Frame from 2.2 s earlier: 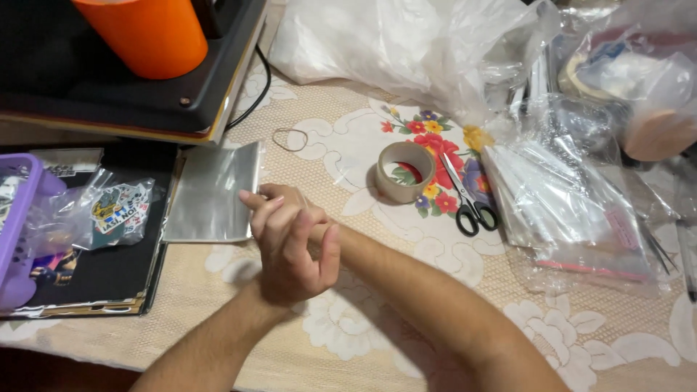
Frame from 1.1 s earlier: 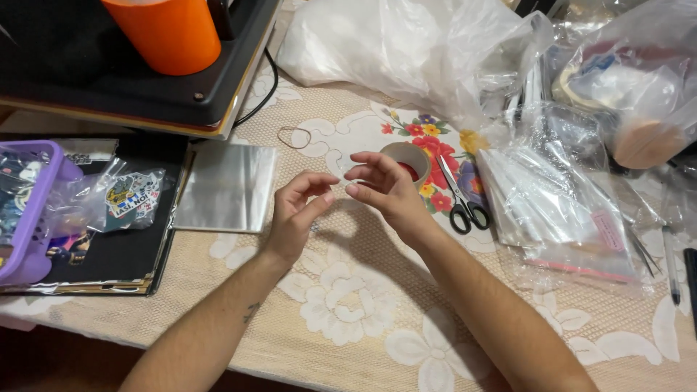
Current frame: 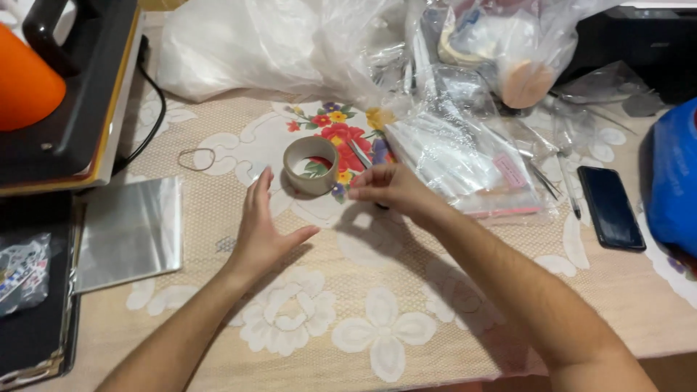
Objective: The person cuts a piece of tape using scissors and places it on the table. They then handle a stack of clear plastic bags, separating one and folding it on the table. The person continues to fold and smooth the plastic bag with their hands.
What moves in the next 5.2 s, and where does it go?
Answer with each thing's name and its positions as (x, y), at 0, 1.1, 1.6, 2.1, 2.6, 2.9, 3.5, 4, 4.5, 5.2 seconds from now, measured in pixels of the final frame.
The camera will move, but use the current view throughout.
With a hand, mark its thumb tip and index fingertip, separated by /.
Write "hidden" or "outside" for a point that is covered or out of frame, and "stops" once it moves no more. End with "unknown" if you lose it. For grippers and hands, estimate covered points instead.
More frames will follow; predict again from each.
roll of tan packing tape: (311, 166) (310, 164) (203, 133) (192, 139) (188, 143) stops
left hand: (316, 235)/(264, 170) (324, 195)/(267, 140) (228, 152)/(141, 123) (231, 151)/(160, 119) (324, 167)/(314, 142) (424, 116)/(414, 93) (436, 78)/(429, 90) (439, 128)/(438, 120) (387, 122)/(396, 125) (400, 116)/(408, 120)
right hand: (348, 199)/(353, 188) (328, 161)/(350, 159) (380, 177)/(387, 159) (411, 216)/(410, 210) (464, 175)/(503, 150) (440, 193)/(456, 174) (460, 192)/(465, 185) (578, 162)/(583, 154) (483, 202)/(493, 194) (471, 188)/(483, 190)

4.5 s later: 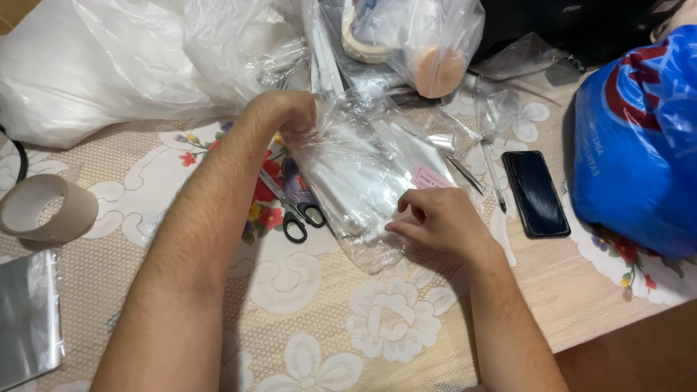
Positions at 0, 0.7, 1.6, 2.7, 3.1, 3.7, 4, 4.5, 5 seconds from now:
stack of clear plastic bags: (351, 174) (348, 162) (356, 152) (346, 138) (352, 142) (364, 149) (367, 151) (362, 139) (267, 63)
left hand: (295, 133)/(308, 133) (300, 130)/(312, 132) (319, 130)/(318, 122) (314, 116)/(312, 107) (315, 127)/(316, 121) (333, 132)/(330, 112) (348, 135)/(349, 126) (335, 121)/(328, 115) (233, 67)/(221, 54)
right hand: (390, 224)/(401, 212) (383, 204)/(396, 202) stops

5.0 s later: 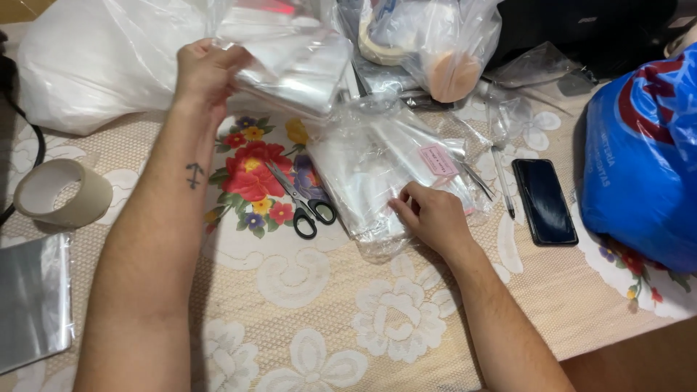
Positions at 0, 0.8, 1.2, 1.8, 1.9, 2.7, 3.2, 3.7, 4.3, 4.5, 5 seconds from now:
stack of clear plastic bags: (285, 60) (267, 303) (276, 296) (271, 295) (273, 294) (283, 273) (305, 247) (294, 269) (289, 271) (281, 274) (275, 284)
crinkled clear packaging bag: (368, 181) (338, 190) stops
single clear plastic bag: hidden hidden hidden hidden hidden (242, 324) (236, 341) (186, 306) (214, 291) hidden hidden
left hand: (250, 63)/(239, 50) (224, 291)/(232, 271) (237, 288)/(241, 270) (245, 282)/(256, 254) (248, 275)/(258, 242) (223, 231)/(176, 192) (237, 304)/(252, 278) (171, 272)/(170, 251) (242, 260)/(196, 204) (229, 271)/(180, 248) (249, 294)/(217, 252)
right hand: (393, 203)/(404, 207) (296, 286)/(296, 248) (302, 264)/(281, 250) (283, 270)/(278, 284) (283, 268)/(280, 283) (289, 275)/(288, 251) (319, 246)/(319, 231) (303, 264)/(304, 245) (295, 265)/(298, 247) (297, 257)/(301, 247) (286, 268)/(290, 254)

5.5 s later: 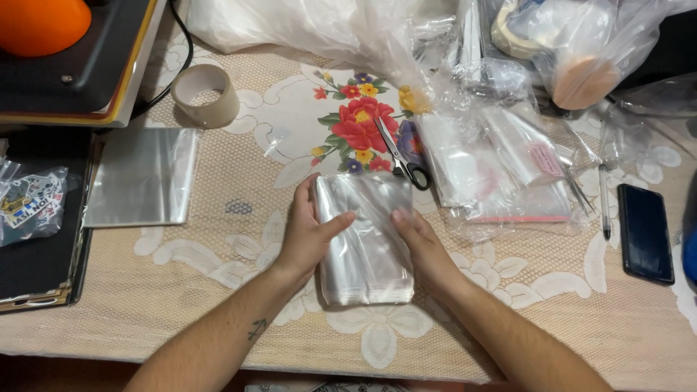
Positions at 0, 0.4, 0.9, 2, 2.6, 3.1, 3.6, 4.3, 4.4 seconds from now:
stack of clear plastic bags: (365, 237) (369, 234) (380, 251) (369, 223) (380, 225) (394, 198) (395, 200) (387, 214) (385, 213)
left hand: (357, 217)/(318, 177) (363, 215)/(326, 175) (370, 259)/(356, 222) (367, 201)/(347, 178) (362, 202)/(343, 160) (364, 236)/(359, 214) (381, 254)/(370, 220) (364, 225)/(377, 216) (368, 231)/(387, 218)
right hand: (385, 210)/(384, 196) (385, 208)/(386, 199) (412, 260)/(414, 239) (382, 207)/(378, 208) (393, 209)/(387, 208) (413, 195)/(399, 202) (410, 198)/(398, 205) (402, 203)/(396, 207) (401, 204)/(395, 207)

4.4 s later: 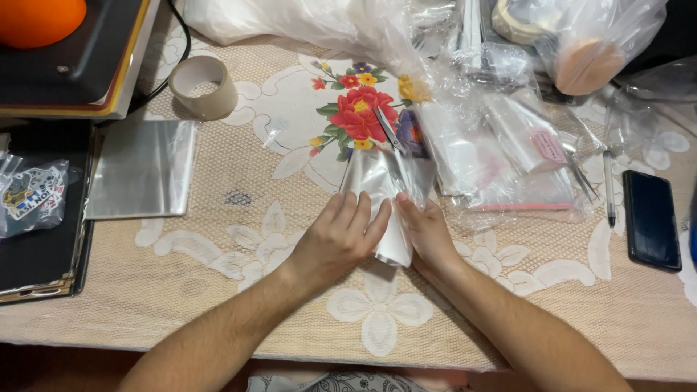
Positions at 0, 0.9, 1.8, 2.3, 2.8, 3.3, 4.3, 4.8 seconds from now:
stack of clear plastic bags: (384, 201) (378, 203) (329, 207) (334, 222) (333, 208) (331, 206) (330, 218) (327, 217)
left hand: (368, 219)/(386, 206) (351, 235)/(367, 203) (285, 215)/(275, 199) (287, 239)/(283, 222) (293, 240)/(286, 220) (290, 234)/(294, 214) (289, 234)/(285, 213) (301, 235)/(282, 210)
right hand: (400, 192)/(395, 196) (388, 189)/(380, 193) (379, 222)/(384, 203) (389, 233)/(423, 187) (267, 260)/(281, 230) (306, 246)/(304, 233) (384, 237)/(377, 211) (340, 255)/(337, 212)

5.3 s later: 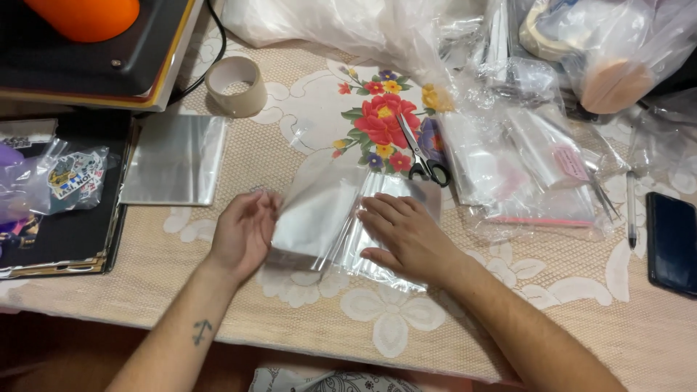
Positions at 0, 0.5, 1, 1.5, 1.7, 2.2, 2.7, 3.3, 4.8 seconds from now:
black-handled scissors: (419, 158) (419, 158) (419, 158) (415, 149) (411, 140) (406, 125) (423, 133) stops
stack of clear plastic bags: (348, 223) (343, 217) (345, 215) (345, 215) (346, 216) (343, 216) (346, 216) (357, 205) (349, 211)
left hand: (254, 192)/(270, 198) (296, 211)/(311, 172) (386, 242)/(381, 193) (386, 237)/(378, 187) (384, 239)/(379, 191) (379, 238)/(377, 192) (378, 227)/(362, 201) (347, 199)/(348, 202) (393, 272)/(396, 242)
right hand: (358, 252)/(355, 212) (361, 252)/(354, 212) (367, 241)/(356, 211) (394, 198)/(395, 175) (403, 144)/(415, 136) (400, 139)/(398, 143) (394, 179)/(391, 158) (421, 208)/(418, 196) (408, 251)/(400, 243)

